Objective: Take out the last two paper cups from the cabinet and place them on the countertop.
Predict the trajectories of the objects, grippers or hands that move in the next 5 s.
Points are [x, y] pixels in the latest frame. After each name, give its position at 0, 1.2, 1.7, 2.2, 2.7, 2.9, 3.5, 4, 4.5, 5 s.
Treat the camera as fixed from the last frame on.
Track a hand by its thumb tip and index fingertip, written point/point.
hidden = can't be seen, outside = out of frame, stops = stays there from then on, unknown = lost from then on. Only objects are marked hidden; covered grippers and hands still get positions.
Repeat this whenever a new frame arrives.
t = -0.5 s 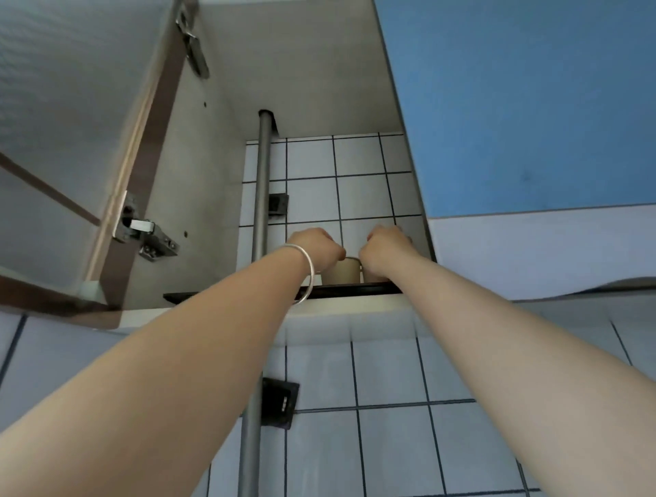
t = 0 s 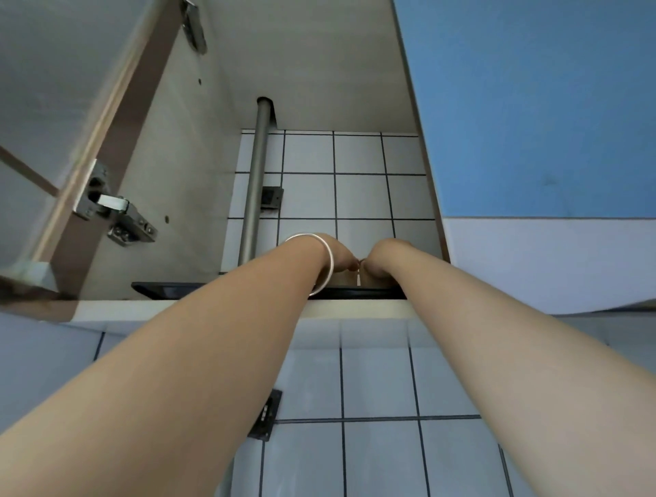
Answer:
brown paper cup: [344, 277] [72, 384] hidden hidden hidden hidden hidden hidden hidden hidden
brown paper cup: [375, 279] [247, 362] hidden hidden hidden hidden hidden hidden hidden hidden
left hand: [359, 261]/[335, 260] [183, 290]/[118, 275] unknown
right hand: [367, 266]/[382, 269] [187, 304]/[231, 315] unknown

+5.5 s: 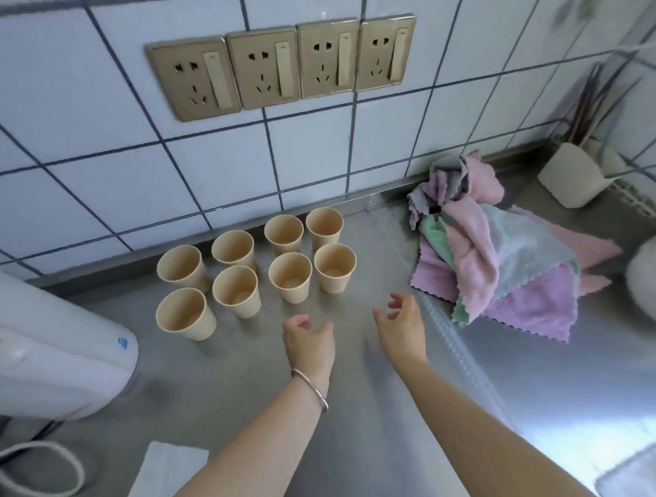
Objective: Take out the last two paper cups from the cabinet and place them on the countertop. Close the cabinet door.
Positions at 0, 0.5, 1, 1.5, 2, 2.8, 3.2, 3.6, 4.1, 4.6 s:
left hand: [326, 322]/[307, 314] outside unknown
right hand: [375, 309]/[389, 294] outside unknown

